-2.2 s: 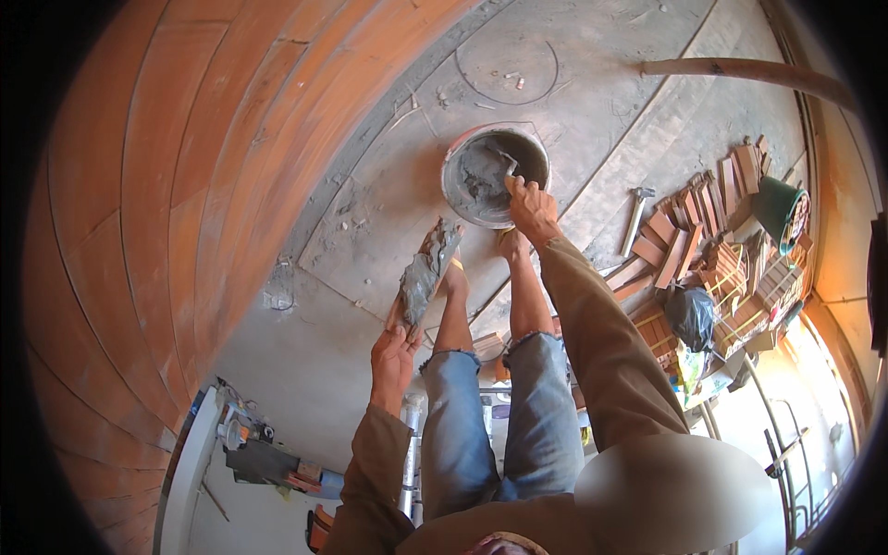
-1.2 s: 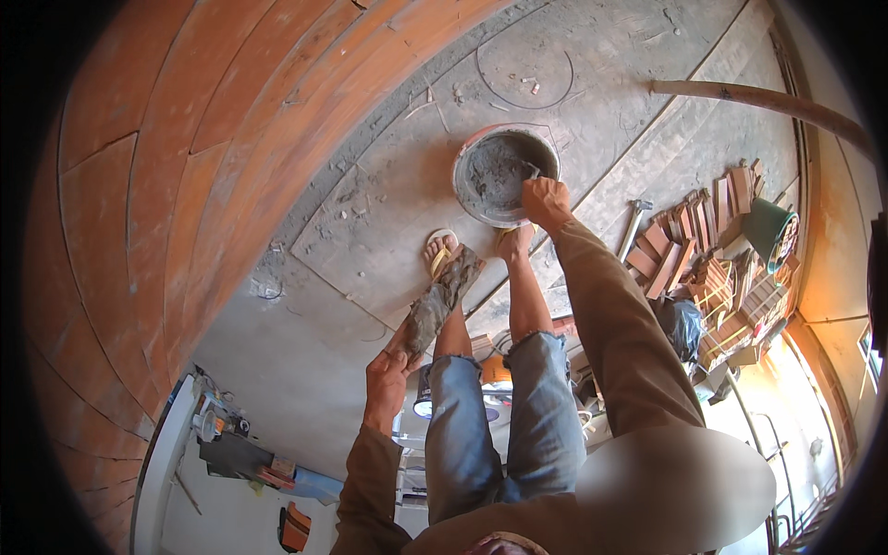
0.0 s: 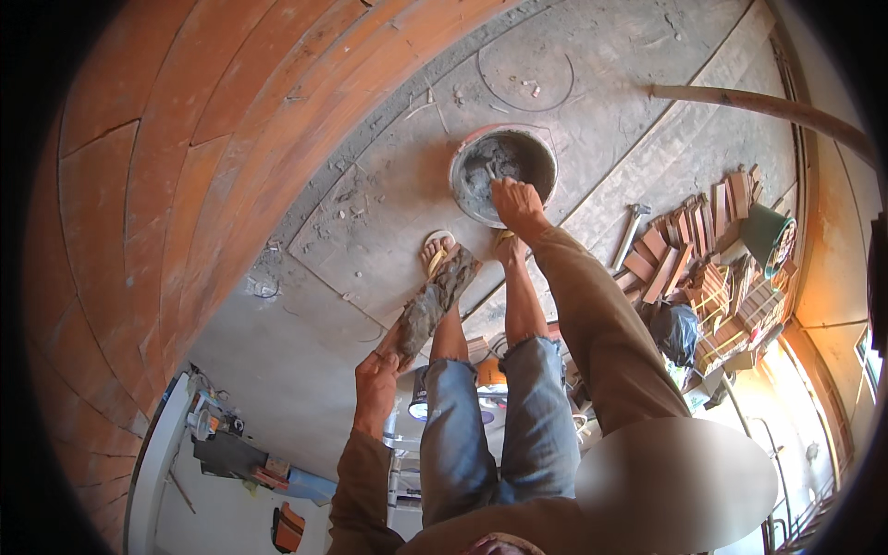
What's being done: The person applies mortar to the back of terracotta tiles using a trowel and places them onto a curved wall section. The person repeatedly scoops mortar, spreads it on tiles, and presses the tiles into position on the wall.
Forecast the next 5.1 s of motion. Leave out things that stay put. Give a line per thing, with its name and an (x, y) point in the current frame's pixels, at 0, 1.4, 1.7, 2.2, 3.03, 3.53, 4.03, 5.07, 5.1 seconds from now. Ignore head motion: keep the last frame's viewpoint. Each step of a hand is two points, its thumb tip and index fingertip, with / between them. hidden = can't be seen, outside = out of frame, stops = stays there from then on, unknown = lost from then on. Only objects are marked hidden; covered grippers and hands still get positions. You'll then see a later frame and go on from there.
terracotta tile with mortar: (430, 305) (425, 305) (421, 307) (425, 302) (424, 284) (415, 294) (418, 297) (426, 289) (425, 289)
wooden-handled trowel: (495, 172) (501, 198) (506, 186) (516, 192) (508, 188) (516, 186) (509, 182) (528, 164) (525, 171)
right hand: (502, 195)/(503, 191) (517, 202)/(511, 211) (520, 203)/(509, 204) (518, 215)/(518, 201) (515, 206)/(515, 196) (516, 207)/(516, 207) (520, 202)/(514, 198) (527, 191)/(528, 189) (528, 193)/(528, 192)

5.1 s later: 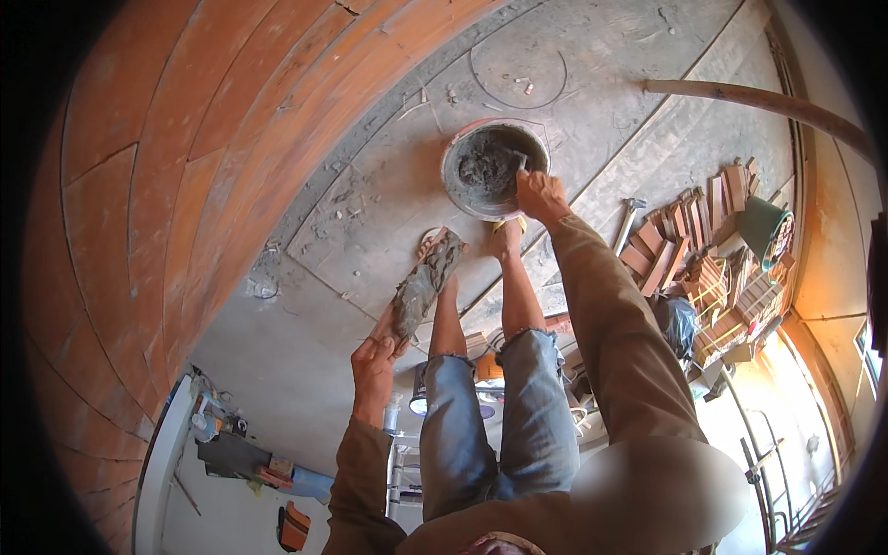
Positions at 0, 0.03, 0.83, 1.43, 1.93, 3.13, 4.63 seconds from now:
terracotta tile with mortar: (422, 289) (421, 289) (422, 287) (426, 268) (453, 222) (538, 188) (432, 205)
wooden-handled trowel: (522, 162) (520, 170) (509, 185) (514, 221) (522, 244) (486, 223) (525, 210)
left hand: (389, 340)/(392, 319) (389, 340)/(393, 319) (388, 336)/(394, 318) (398, 313)/(402, 296) (427, 257)/(433, 249) (476, 231)/(484, 229) (374, 267)/(383, 244)
right hand: (522, 189)/(522, 187) (522, 191)/(522, 190) (522, 213)/(512, 198) (525, 267)/(519, 259) (520, 298)/(521, 296) (476, 243)/(482, 223) (524, 247)/(533, 245)

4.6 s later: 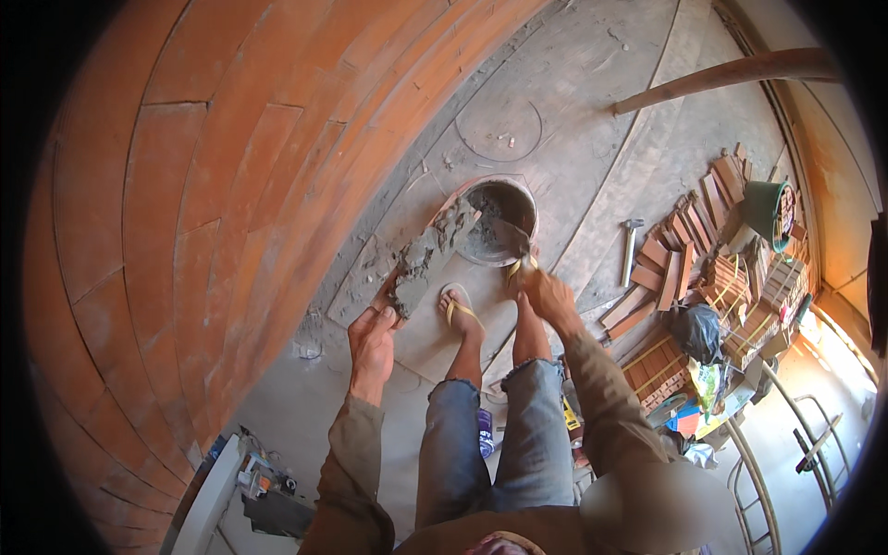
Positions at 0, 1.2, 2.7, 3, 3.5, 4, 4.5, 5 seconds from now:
terracotta tile with mortar: (430, 255) (410, 308) (451, 239) (453, 225) (447, 268) (445, 277) (449, 256) (445, 247)
wooden-handled trowel: (520, 250) (513, 237) (491, 250) (495, 282) (520, 232) (489, 282) (530, 268) (505, 295)
left hand: (390, 308)/(397, 290) (381, 361)/(387, 345) (420, 284)/(428, 275) (417, 273)/(424, 263) (413, 303)/(407, 305) (418, 311)/(415, 309) (405, 300)/(414, 289) (402, 298)/(410, 286)
right hand: (525, 282)/(533, 279) (510, 249)/(517, 249) (472, 294)/(493, 278) (491, 311)/(507, 298) (561, 265)/(556, 246) (524, 300)/(517, 280) (529, 325)/(539, 304) (522, 330)/(519, 346)

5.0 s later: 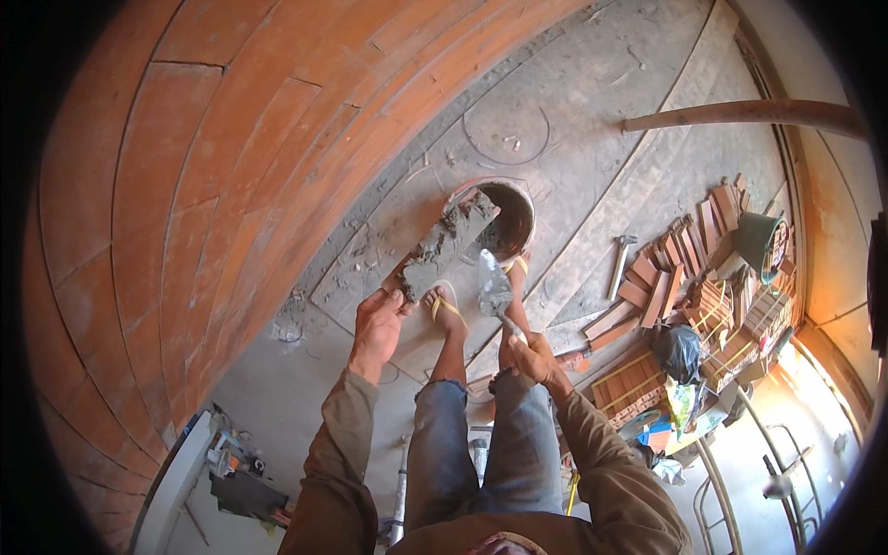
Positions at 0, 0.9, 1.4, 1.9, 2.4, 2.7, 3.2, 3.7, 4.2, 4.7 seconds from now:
terracotta tile with mortar: (445, 246) (428, 334) hidden hidden hidden hidden hidden hidden hidden hidden
left hand: (397, 292)/(406, 280) (341, 404)/(352, 373) unknown
right hand: (511, 335)/(506, 350) (551, 249)/(527, 254) unknown

